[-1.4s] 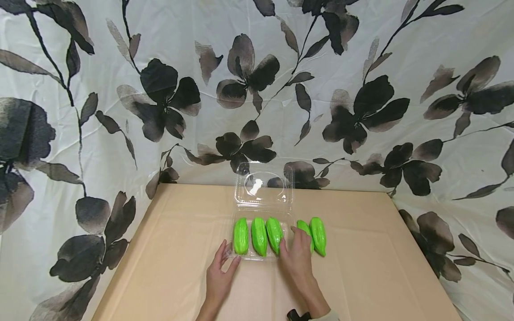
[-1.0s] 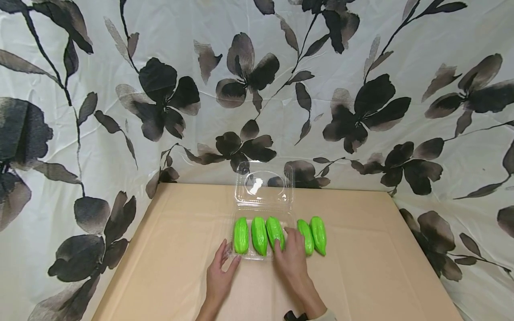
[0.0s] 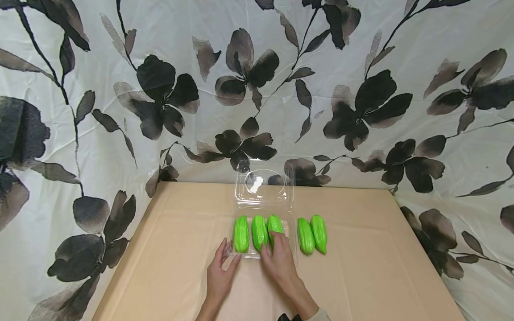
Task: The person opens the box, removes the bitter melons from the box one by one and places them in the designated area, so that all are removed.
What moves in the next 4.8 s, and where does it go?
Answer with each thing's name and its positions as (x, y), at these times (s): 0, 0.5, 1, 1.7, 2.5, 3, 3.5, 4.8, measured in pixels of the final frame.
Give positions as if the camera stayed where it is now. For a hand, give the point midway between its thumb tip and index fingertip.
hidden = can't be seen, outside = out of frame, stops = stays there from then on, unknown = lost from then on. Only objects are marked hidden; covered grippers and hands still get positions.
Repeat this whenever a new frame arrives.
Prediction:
right hand: (265, 241) (264, 241) (265, 240) (271, 237) (281, 232) (285, 218) (286, 210) (273, 229)

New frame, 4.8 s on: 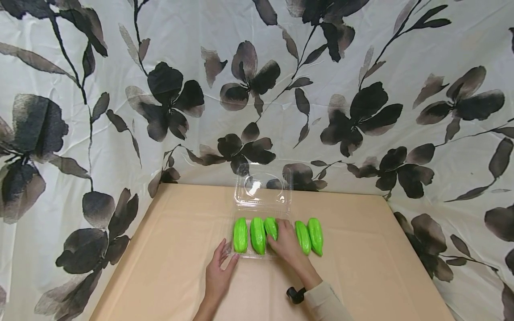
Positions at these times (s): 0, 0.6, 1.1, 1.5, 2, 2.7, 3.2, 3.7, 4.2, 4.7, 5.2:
green bitter melon: (271, 232) (270, 232) (270, 229) (274, 227) (276, 227) (275, 229) (280, 227) (286, 225) (297, 224) (307, 223) (315, 224)
right hand: (271, 229) (269, 234) (270, 231) (274, 230) (276, 230) (275, 231) (280, 229) (287, 227) (298, 227) (308, 225) (316, 227)

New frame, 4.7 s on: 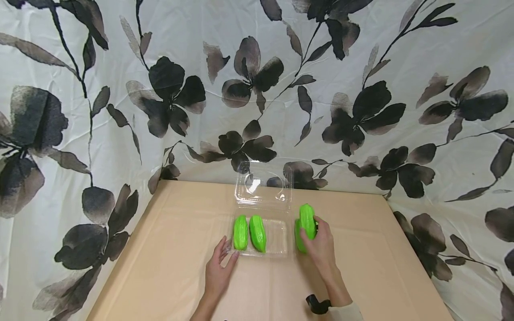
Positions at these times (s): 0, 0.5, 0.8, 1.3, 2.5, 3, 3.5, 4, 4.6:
green bitter melon: (308, 222) (315, 223) (322, 225) (332, 228) (331, 235) stops
right hand: (308, 224) (316, 227) (323, 228) (334, 231) (334, 238) stops

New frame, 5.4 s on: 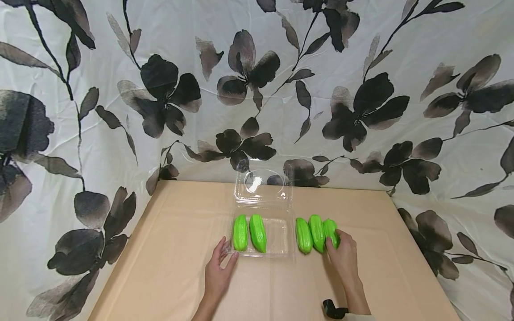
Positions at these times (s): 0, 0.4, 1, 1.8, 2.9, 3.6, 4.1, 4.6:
right hand: (333, 236) (333, 234) (325, 231) (315, 229) (304, 230) (296, 232) (292, 233) (289, 234)

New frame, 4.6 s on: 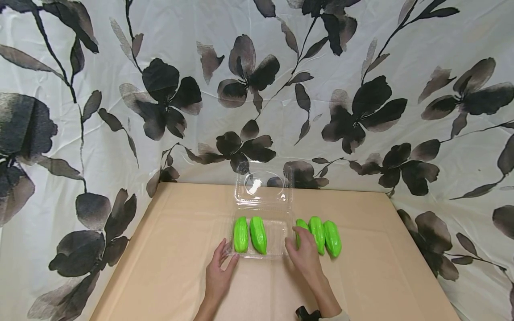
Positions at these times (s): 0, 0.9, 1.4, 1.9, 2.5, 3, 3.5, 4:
right hand: (289, 236) (270, 238) (261, 238) stops

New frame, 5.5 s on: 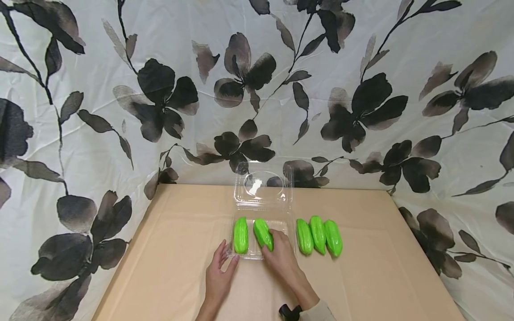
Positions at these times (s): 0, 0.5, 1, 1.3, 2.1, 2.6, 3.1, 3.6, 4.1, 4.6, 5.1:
green bitter melon: (263, 235) (264, 235) (265, 233) (266, 232) (276, 226) (285, 224) (292, 224) (292, 225) (289, 226) (294, 224) (308, 222)
right hand: (265, 240) (265, 240) (266, 238) (268, 238) (279, 233) (288, 231) (294, 231) (295, 232) (291, 233) (297, 230) (312, 228)

